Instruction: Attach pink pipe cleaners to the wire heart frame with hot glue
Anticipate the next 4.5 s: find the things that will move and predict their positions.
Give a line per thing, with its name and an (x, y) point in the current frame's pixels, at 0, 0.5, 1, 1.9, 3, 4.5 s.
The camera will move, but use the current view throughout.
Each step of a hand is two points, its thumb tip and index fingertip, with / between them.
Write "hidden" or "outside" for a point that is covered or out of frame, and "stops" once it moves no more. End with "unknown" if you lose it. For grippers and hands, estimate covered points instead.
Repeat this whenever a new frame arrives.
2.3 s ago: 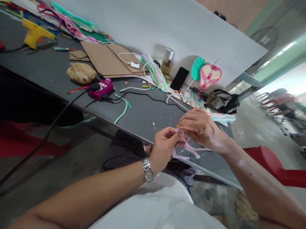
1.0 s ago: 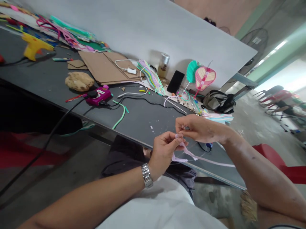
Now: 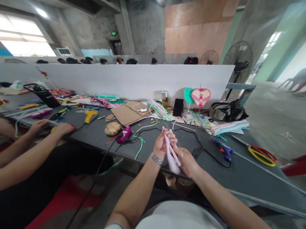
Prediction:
wire heart frame with pink pipe cleaners: (171, 154) (157, 153) (161, 155) (169, 162) (179, 158) (178, 155)
blue hot glue gun: (225, 149) (225, 149) (225, 149) (225, 149) (219, 145) (180, 161)
left hand: (167, 127)/(166, 133) (155, 130)/(159, 142) (166, 136)/(164, 138) (168, 144)/(169, 144) (174, 142)/(176, 144) (176, 142)/(176, 144)
right hand: (173, 146)/(170, 156) (156, 142)/(158, 150) (160, 141)/(164, 144) (170, 150)/(173, 153) (221, 141)/(225, 146) (180, 159)/(176, 153)

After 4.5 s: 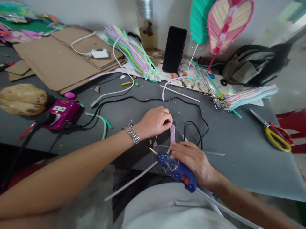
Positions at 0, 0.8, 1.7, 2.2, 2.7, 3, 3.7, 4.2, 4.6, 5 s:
wire heart frame with pink pipe cleaners: (172, 144) (173, 143) (175, 148) stops
blue hot glue gun: (177, 169) (181, 168) (198, 144) (196, 141) (198, 140) (198, 140) (197, 140) (242, 124) (238, 133) (236, 137)
left hand: (169, 122)/(169, 126) (173, 124)/(173, 126) (174, 123)/(174, 122) stops
right hand: (178, 167)/(170, 157) (180, 167)/(173, 156) (196, 148)/(195, 142) (195, 146)/(195, 141) (196, 144)/(197, 142) (197, 144)/(198, 142) (196, 145)/(195, 140) (234, 129)/(230, 131) (236, 135)/(230, 137) (237, 143)/(238, 147)

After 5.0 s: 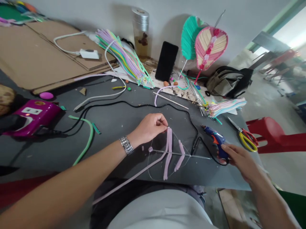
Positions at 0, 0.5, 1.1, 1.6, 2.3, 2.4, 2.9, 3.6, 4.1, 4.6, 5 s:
wire heart frame with pink pipe cleaners: (169, 153) (170, 152) (172, 153) (174, 155) (174, 156) (175, 155) (176, 156) (177, 156) (177, 156) stops
left hand: (167, 128)/(166, 128) (167, 128)/(170, 127) (168, 126)/(169, 131) (171, 129)/(170, 131) (171, 129)/(170, 128) (171, 129)/(170, 127) (173, 131)/(171, 128) (173, 131)/(171, 128) (172, 131)/(173, 126) (175, 135)/(175, 127) (173, 134)/(175, 128)
right hand: (220, 146)/(220, 150) (174, 133)/(173, 133) (176, 134)/(174, 136) (177, 135)/(177, 138) (178, 135)/(177, 138) (178, 134)/(177, 139) (178, 135)/(178, 139) (179, 136)/(178, 139) (180, 136)/(179, 139) (180, 137)/(179, 140) (181, 137)/(181, 141)

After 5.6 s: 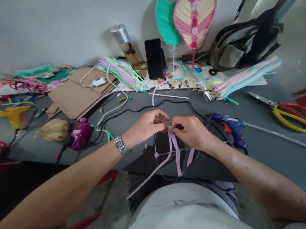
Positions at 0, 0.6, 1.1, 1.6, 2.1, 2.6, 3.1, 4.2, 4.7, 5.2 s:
wire heart frame with pink pipe cleaners: (176, 150) (176, 150) (170, 143) (166, 142) (180, 130) (171, 116) (181, 132) (165, 150) (163, 151) (158, 155)
left hand: (166, 127)/(168, 121) (168, 126)/(168, 117) (158, 135)/(157, 138) (169, 143)/(170, 136) (206, 157)/(196, 146) (171, 116)/(170, 129) (183, 133)/(184, 136) (166, 146)/(167, 143) (167, 150)/(163, 147) (157, 150)/(157, 152)
right hand: (176, 129)/(176, 133) (178, 129)/(177, 132) (172, 122)/(174, 123) (162, 112)/(168, 109) (143, 102)/(155, 98) unknown

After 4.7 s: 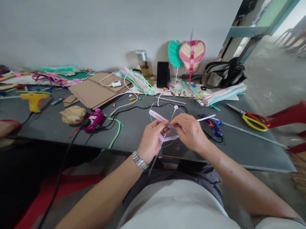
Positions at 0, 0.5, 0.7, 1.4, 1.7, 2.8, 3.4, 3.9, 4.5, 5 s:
wire heart frame with pink pipe cleaners: (167, 126) (165, 126) (164, 125) (163, 126) (163, 128) (158, 127) (157, 124) (158, 127) (157, 128) (156, 130)
left hand: (171, 122)/(167, 124) (166, 120)/(164, 124) (165, 120)/(164, 125) (167, 123)/(162, 125) (166, 124)/(161, 124) (159, 124)/(156, 123) (158, 121)/(156, 121) (158, 123)/(157, 123) (158, 124)/(158, 125) (158, 124)/(157, 127)
right hand: (177, 125)/(171, 127) (176, 125)/(170, 129) (176, 125)/(170, 129) (173, 125)/(168, 129) (171, 127)/(165, 132) (167, 126)/(163, 128) (173, 121)/(171, 117) (166, 123)/(162, 125) (162, 126)/(161, 129) (160, 127)/(161, 131)

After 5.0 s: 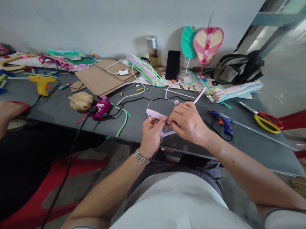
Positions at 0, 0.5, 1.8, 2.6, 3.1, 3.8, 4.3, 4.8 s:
wire heart frame with pink pipe cleaners: (167, 122) (166, 121) (164, 124) (172, 122) (171, 126) (166, 125) (157, 133) (157, 135)
left hand: (170, 117)/(168, 120) (168, 116)/(165, 118) (168, 122)/(162, 119) (170, 119)/(165, 114) (173, 124)/(166, 120) (166, 128)/(166, 125) (152, 139)/(157, 137) (151, 146)/(153, 145)
right hand: (171, 120)/(171, 124) (173, 118)/(171, 122) (180, 122)/(175, 124) (177, 124)/(173, 125) (175, 135)/(168, 129) (169, 133)/(163, 130) (160, 140)/(156, 139) (162, 144)/(157, 137)

